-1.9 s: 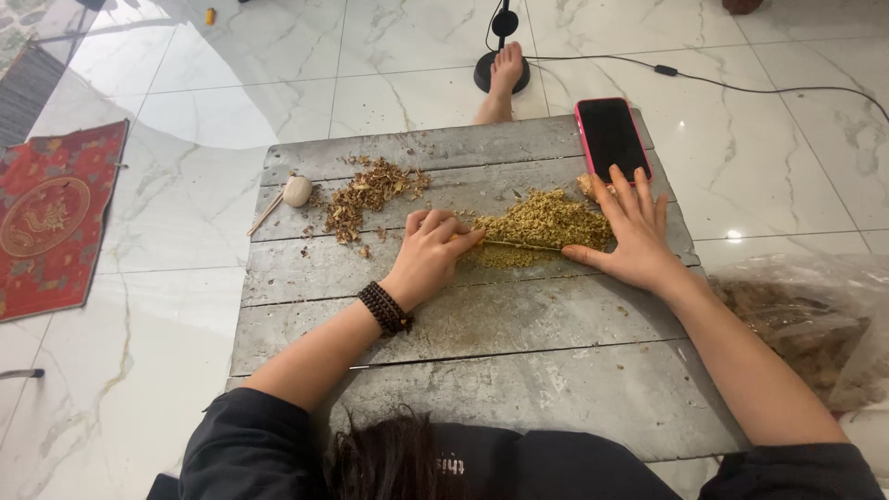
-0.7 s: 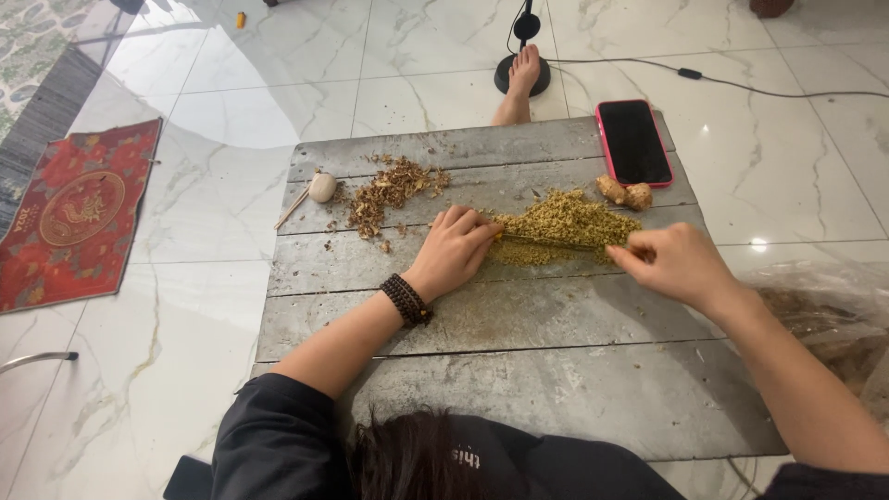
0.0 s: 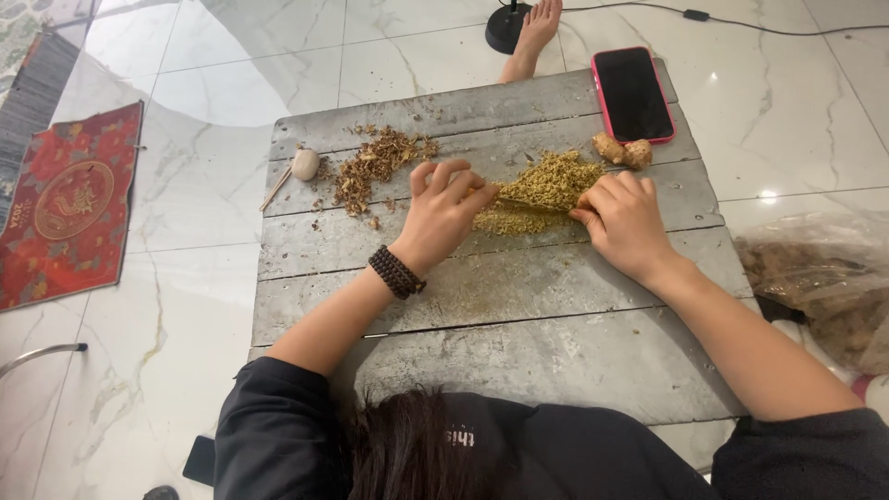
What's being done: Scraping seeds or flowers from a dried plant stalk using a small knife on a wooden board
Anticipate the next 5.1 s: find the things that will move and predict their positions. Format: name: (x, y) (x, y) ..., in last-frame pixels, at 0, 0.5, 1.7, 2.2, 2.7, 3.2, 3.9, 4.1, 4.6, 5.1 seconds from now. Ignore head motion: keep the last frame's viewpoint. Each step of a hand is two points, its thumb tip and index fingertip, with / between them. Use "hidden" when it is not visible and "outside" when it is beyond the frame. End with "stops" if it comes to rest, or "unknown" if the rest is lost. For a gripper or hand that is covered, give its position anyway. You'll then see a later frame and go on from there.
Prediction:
small knife with yellow handle: (511, 203) (514, 198) (510, 196) (507, 197) (504, 197) (504, 202) (500, 225) (502, 222) (502, 198) (498, 205)
left hand: (490, 191)/(491, 191) (496, 186)/(495, 189) (478, 189)/(490, 189) (489, 189)/(487, 190) (485, 191)/(483, 190) (482, 197)/(484, 193) (471, 221)/(467, 224) (474, 218)/(471, 221) (474, 186)/(473, 189) (469, 192)/(475, 194)

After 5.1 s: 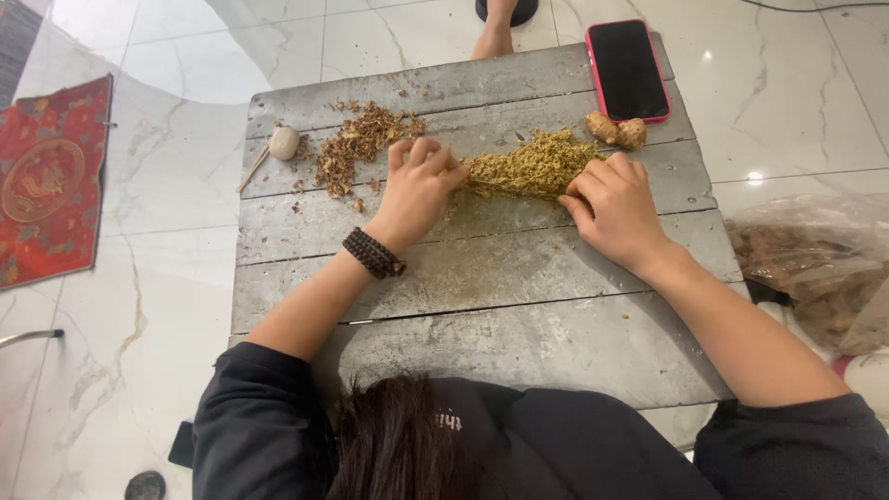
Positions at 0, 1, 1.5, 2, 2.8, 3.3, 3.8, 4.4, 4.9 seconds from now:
small knife with yellow handle: (488, 185) (499, 163) (500, 178) (498, 179) (496, 185) stops
left hand: (457, 171)/(464, 173) (471, 156)/(473, 156) (471, 169)/(469, 172) (471, 172)/(473, 171) (470, 184)/(469, 185) (473, 175)/(469, 185) (478, 187)/(477, 177) (470, 188)/(467, 178) (473, 186)/(467, 179)
right hand: (562, 200)/(571, 196) (579, 164)/(589, 172) (571, 190)/(583, 187) (572, 191)/(582, 189) (571, 193)/(578, 191) (565, 194)/(576, 191) (570, 190)/(578, 188) (580, 203)/(587, 200) (577, 201)/(584, 198)

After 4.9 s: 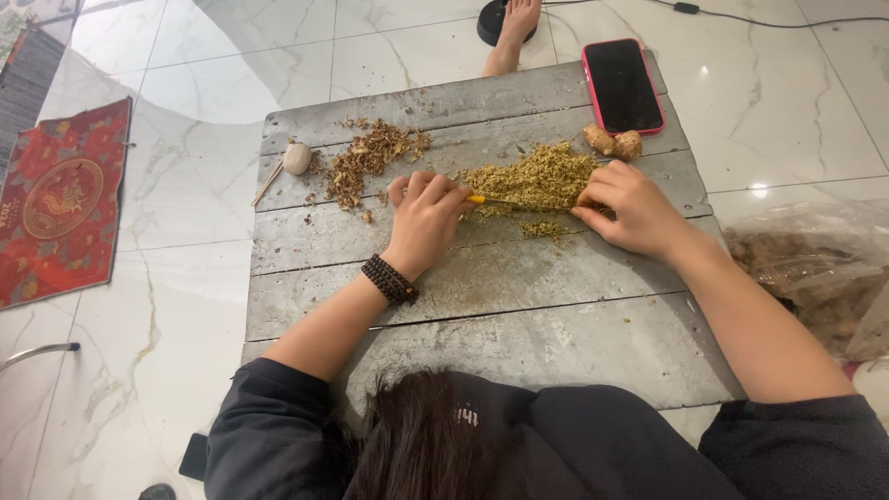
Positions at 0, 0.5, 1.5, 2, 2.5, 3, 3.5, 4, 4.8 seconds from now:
right hand: (576, 212)/(583, 208) (581, 203)/(586, 200) (573, 204)/(582, 143) (572, 204)/(589, 146) stops

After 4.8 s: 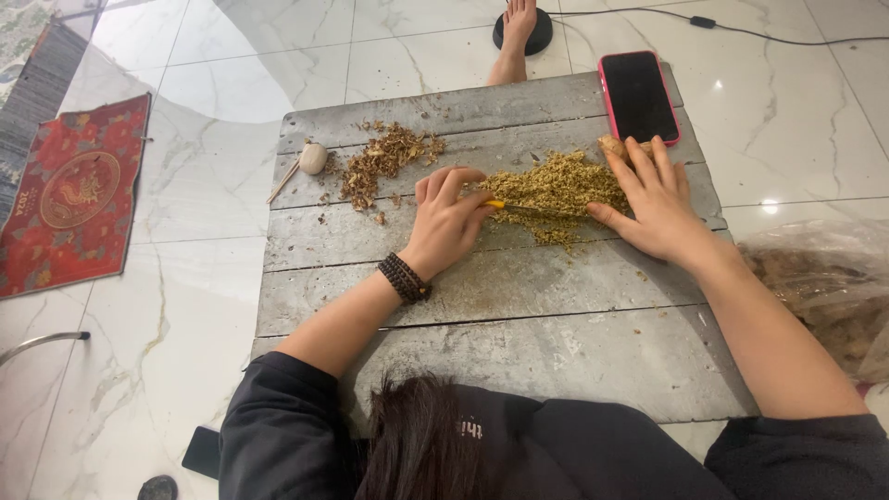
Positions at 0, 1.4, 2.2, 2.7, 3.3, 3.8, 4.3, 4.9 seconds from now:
left hand: (494, 207)/(490, 201) (483, 204)/(475, 196) (488, 191)/(483, 187) (488, 202)/(483, 198) (496, 193)/(489, 189) (492, 198)/(487, 194) (493, 190)/(489, 186) (501, 190)/(496, 190)
right hand: (590, 206)/(610, 156) (574, 215)/(596, 154) (581, 196)/(611, 142) stops

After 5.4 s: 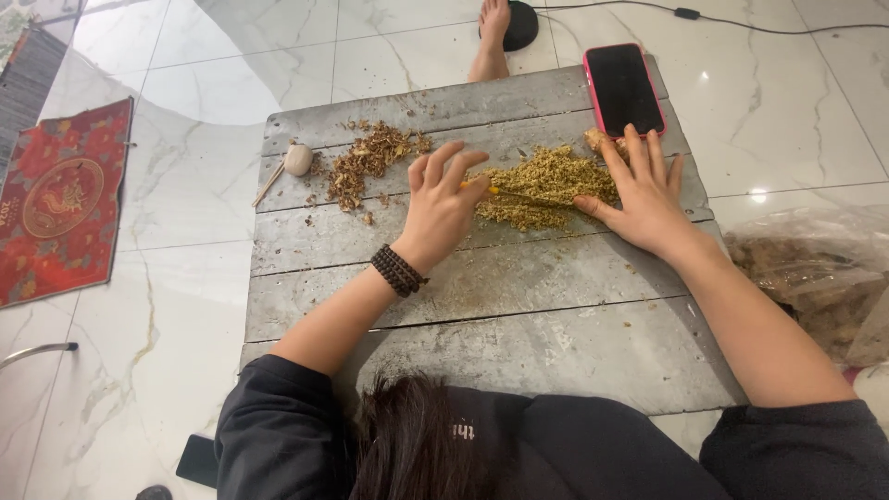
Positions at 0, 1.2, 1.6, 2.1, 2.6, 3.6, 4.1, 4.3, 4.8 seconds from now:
left hand: (493, 187)/(485, 186) (488, 209)/(483, 204) stops

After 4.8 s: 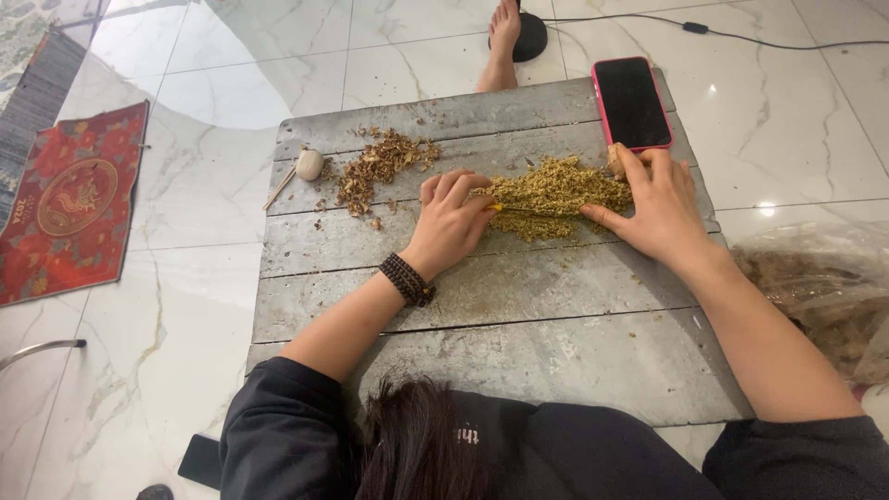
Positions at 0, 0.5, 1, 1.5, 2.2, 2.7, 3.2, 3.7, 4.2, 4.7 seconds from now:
right hand: (583, 210)/(618, 149) (582, 212)/(621, 164) (582, 210)/(609, 169) (583, 205)/(610, 149) (583, 203)/(610, 153) stops

